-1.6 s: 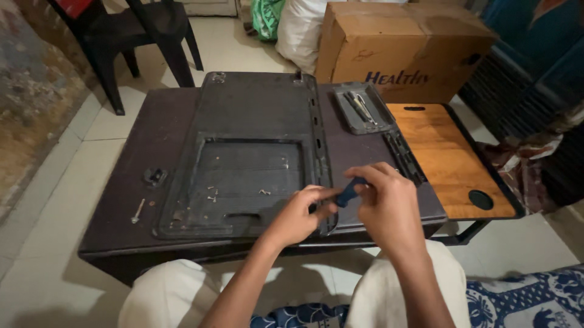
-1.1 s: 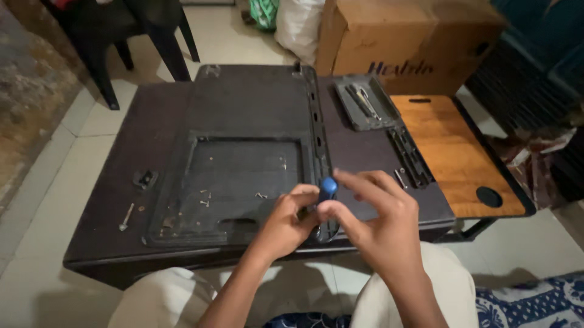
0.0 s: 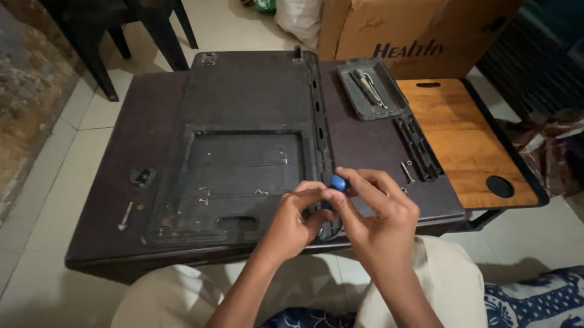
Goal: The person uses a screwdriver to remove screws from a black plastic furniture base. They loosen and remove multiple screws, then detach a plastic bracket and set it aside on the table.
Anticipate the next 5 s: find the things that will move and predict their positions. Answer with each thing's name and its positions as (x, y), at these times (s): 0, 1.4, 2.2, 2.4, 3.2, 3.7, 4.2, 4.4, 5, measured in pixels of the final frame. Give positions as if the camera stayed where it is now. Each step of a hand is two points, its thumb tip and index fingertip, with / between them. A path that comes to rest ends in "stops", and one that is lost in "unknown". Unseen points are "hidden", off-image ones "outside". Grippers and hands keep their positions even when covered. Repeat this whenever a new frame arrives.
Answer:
blue-handled screwdriver: (335, 190) (399, 178) (379, 177) (382, 183) (130, 186) (134, 187) (120, 196) stops
black U-shaped leg frame: (245, 128) (245, 128) (245, 128) (245, 128) (243, 131) (247, 104) (252, 99) (259, 107) (243, 91)
left hand: (330, 217)/(338, 202) (323, 228)/(313, 196) (327, 221)/(316, 219) (329, 217)/(318, 205) (163, 196)/(150, 203) (177, 202)/(161, 201) (175, 207)/(156, 195) (173, 208)/(153, 200) (170, 202)/(149, 205)
right hand: (328, 191)/(340, 167) (445, 179)/(442, 174) (423, 167)/(423, 163) (421, 163)/(415, 159) (309, 180)/(325, 176) (311, 184)/(323, 169) (327, 188)/(330, 171) (325, 192)/(329, 178) (317, 179)/(318, 185)

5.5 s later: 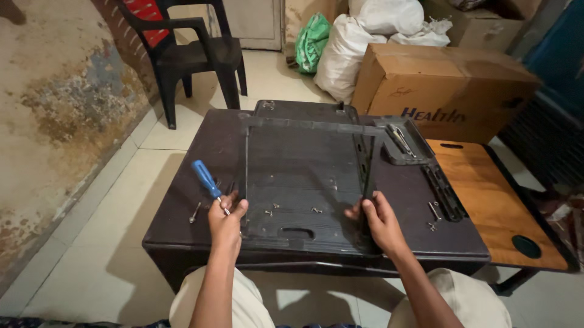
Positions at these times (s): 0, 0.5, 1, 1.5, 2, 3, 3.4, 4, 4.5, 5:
blue-handled screwdriver: (216, 193) (217, 194) (212, 196) (190, 202) outside (214, 318) (441, 186) (420, 203) stops
black U-shaped leg frame: (313, 126) (307, 123) (306, 112) (288, 125) (36, 279) outside stops
left hand: (246, 202)/(230, 205) (245, 201)/(231, 206) (244, 202)/(227, 207) (222, 207)/(206, 215) outside outside (282, 218)/(276, 210) (260, 220)/(243, 213) (248, 230)/(240, 213) (248, 241)/(240, 216)
right hand: (366, 199)/(361, 204) (365, 194)/(356, 191) (376, 181)/(363, 180) (367, 175)/(350, 182) (166, 297)/(170, 268) (222, 301)/(212, 257) (455, 197)/(456, 205) (417, 210)/(427, 207) (412, 212)/(420, 208) (415, 208)/(425, 207)

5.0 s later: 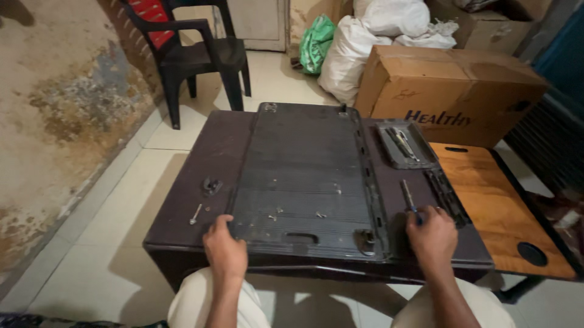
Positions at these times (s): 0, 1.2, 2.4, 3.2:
blue-handled screwdriver: (412, 209) (406, 206) (399, 206) (399, 206)
small black plastic bracket: (211, 187) (213, 183) (245, 239) (256, 238)
left hand: (237, 242)/(229, 217) (217, 179)/(207, 173) (250, 241)/(239, 226) (254, 242)/(250, 223)
right hand: (411, 212)/(421, 211) (391, 203)/(395, 199) (331, 228)/(331, 223) (271, 247)/(273, 237)

